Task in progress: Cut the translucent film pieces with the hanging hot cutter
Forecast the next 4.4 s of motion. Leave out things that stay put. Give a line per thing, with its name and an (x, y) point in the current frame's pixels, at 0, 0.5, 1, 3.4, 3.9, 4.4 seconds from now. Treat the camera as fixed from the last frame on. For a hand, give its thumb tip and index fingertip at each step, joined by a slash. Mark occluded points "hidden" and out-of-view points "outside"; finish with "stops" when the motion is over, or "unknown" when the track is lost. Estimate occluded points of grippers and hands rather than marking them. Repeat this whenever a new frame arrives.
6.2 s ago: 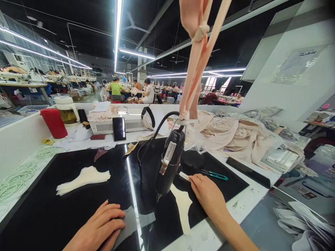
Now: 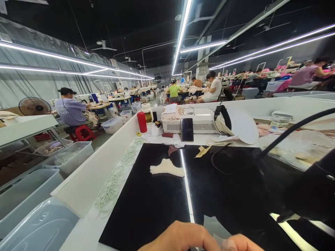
translucent film piece: hidden (224, 247) (219, 234) (209, 236) (209, 235) (212, 229)

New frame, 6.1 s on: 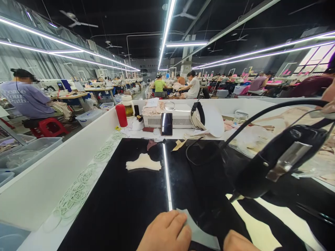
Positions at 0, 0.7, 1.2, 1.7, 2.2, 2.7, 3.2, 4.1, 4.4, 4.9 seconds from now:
black hot cutter: (280, 160) (280, 160) (280, 160) (263, 166) (235, 174) (232, 175) (232, 175) (225, 176) (221, 175) (303, 205)
translucent film piece: (194, 229) (194, 233) (195, 235) (196, 236) (199, 242) stops
left hand: outside/(188, 228) (194, 246)/(190, 233) unknown

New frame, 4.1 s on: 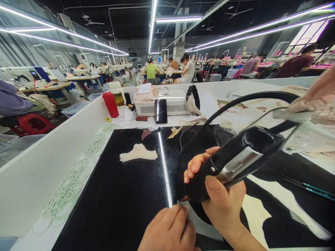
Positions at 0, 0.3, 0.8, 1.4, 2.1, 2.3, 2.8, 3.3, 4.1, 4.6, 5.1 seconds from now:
black hot cutter: (233, 164) (228, 163) (320, 189) (327, 196) outside outside (281, 188) (223, 181) (225, 188) (251, 168) (250, 171)
translucent film piece: (196, 222) (196, 222) (197, 221) (198, 221) (196, 219) (197, 219) (184, 219) (169, 227) (163, 232) (186, 222) (188, 223)
left hand: (206, 249)/(189, 221) (206, 248)/(190, 222) (198, 240)/(192, 223) (199, 242)/(193, 222) (198, 242)/(192, 221) (198, 243)/(193, 219) (168, 232)/(173, 216) (158, 236)/(163, 226) (153, 220)/(162, 222) (156, 227)/(167, 235) (176, 231)/(189, 208)
right hand: (206, 172)/(210, 155) (201, 168)/(206, 155) (276, 196)/(269, 171) (278, 203)/(273, 176) (289, 212)/(277, 183) (311, 218)/(293, 184) (248, 217)/(242, 183) (184, 206)/(190, 177) (177, 211)/(184, 185) (200, 193)/(211, 164) (211, 180)/(222, 155)

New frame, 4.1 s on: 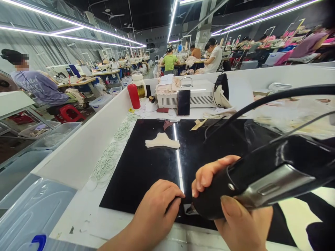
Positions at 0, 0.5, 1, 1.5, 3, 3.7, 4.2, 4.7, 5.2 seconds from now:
black hot cutter: (264, 178) (311, 160) (293, 159) (258, 168) (288, 173) (307, 153) (276, 151) (273, 156) (266, 168)
translucent film piece: (188, 208) (211, 205) (213, 206) (210, 207) (211, 202) (191, 184) (190, 185) stops
left hand: (177, 198)/(186, 201) (181, 204)/(191, 212) (200, 211)/(216, 193) (201, 226)/(216, 194) (196, 214)/(195, 205) (193, 195)/(198, 178) (192, 217)/(202, 185) stops
right hand: (217, 185)/(223, 165) (245, 171)/(258, 147) (256, 162)/(270, 141) (245, 165)/(259, 142) (269, 172)/(273, 147) (254, 159)/(267, 140) (228, 158)/(245, 141) (227, 162)/(238, 144) (234, 179)/(239, 154)

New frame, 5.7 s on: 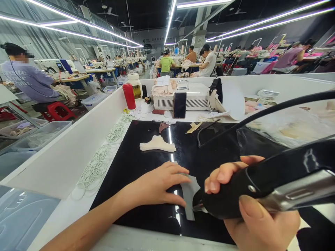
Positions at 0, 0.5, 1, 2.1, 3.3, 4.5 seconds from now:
black hot cutter: (275, 180) (313, 171) (297, 177) (298, 181) (333, 183) outside
translucent film piece: (189, 191) (199, 198) (196, 197) (197, 199) (200, 201) (206, 202)
left hand: (187, 209)/(192, 186) (192, 199)/(196, 205) (190, 207)/(198, 202) (190, 227)/(204, 207) (201, 236)/(204, 210) (198, 236)/(207, 209)
right hand: (238, 186)/(243, 162) (271, 169)/(290, 152) (241, 182)/(253, 159) (241, 185)/(253, 164) (281, 180)/(296, 161) (285, 177)/(303, 162)

